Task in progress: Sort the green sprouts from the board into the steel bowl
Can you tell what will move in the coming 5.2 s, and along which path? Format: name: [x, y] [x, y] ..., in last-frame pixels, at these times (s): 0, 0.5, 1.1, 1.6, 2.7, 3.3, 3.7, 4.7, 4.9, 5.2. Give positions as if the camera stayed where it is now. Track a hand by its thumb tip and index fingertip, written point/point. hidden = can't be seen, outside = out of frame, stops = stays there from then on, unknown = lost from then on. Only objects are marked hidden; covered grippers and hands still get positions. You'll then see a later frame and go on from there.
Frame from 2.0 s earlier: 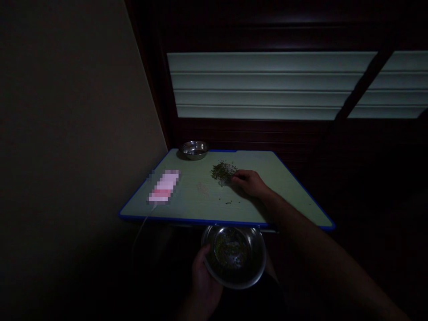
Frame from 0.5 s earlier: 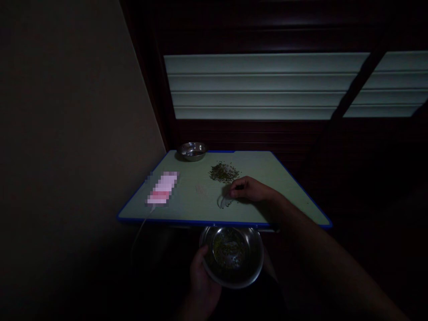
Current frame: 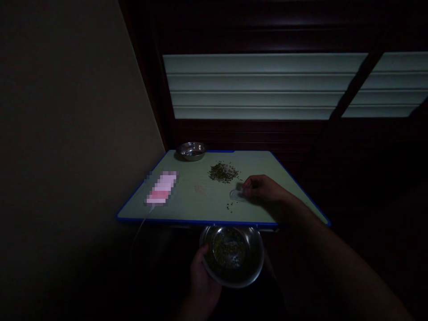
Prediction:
small clear plastic scraper: [237, 193] [229, 202] [223, 216] [234, 177] [234, 183] [239, 181] [235, 184] stops
right hand: [242, 195]/[244, 190] [233, 204]/[236, 198] [231, 217]/[230, 210] [240, 179]/[241, 177] [240, 182]/[243, 183] [242, 181]/[244, 183] [241, 183]/[243, 185] [238, 186]/[241, 186] [237, 186]/[240, 187] [239, 184]/[242, 186]

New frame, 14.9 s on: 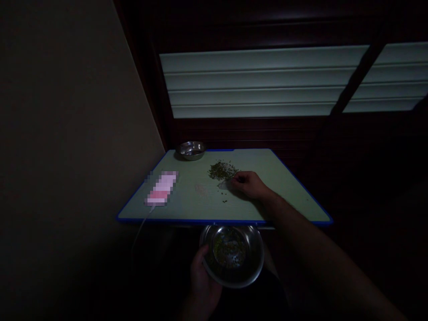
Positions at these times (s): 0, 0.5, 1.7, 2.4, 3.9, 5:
right hand: [232, 184]/[234, 186] [230, 185]/[232, 187] [226, 189]/[222, 184] [234, 179]/[233, 179] [229, 182]/[226, 179] [229, 183]/[227, 182]

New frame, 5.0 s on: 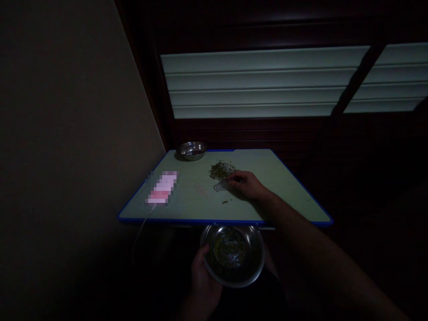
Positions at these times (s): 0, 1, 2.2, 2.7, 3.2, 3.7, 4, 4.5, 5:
small clear plastic scraper: [221, 185] [222, 187] [224, 197] [226, 197] [223, 212] [223, 213] [227, 193] [234, 181] [243, 181]
right hand: [229, 183]/[227, 182] [230, 185]/[228, 185] [228, 196]/[228, 192] [233, 198]/[236, 194] [229, 212]/[231, 208] [231, 215]/[232, 211] [234, 195]/[239, 194] [240, 183]/[240, 185] [248, 183]/[249, 184]

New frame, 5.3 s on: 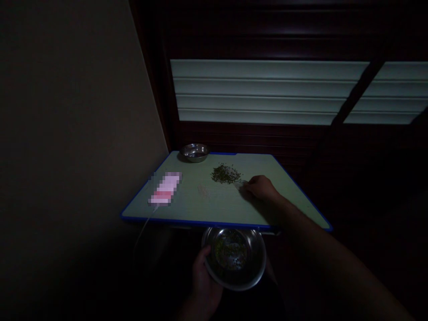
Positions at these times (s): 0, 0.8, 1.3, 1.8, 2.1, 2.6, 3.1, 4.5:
small clear plastic scraper: [240, 184] [227, 186] [225, 188] [213, 189] [215, 185] [222, 177] [224, 184] [221, 184]
right hand: [245, 188]/[247, 190] [234, 193]/[235, 196] [230, 195]/[232, 199] [218, 193]/[218, 198] [220, 185]/[221, 187] [228, 180]/[227, 181] [232, 183]/[230, 184] [228, 185]/[227, 186]

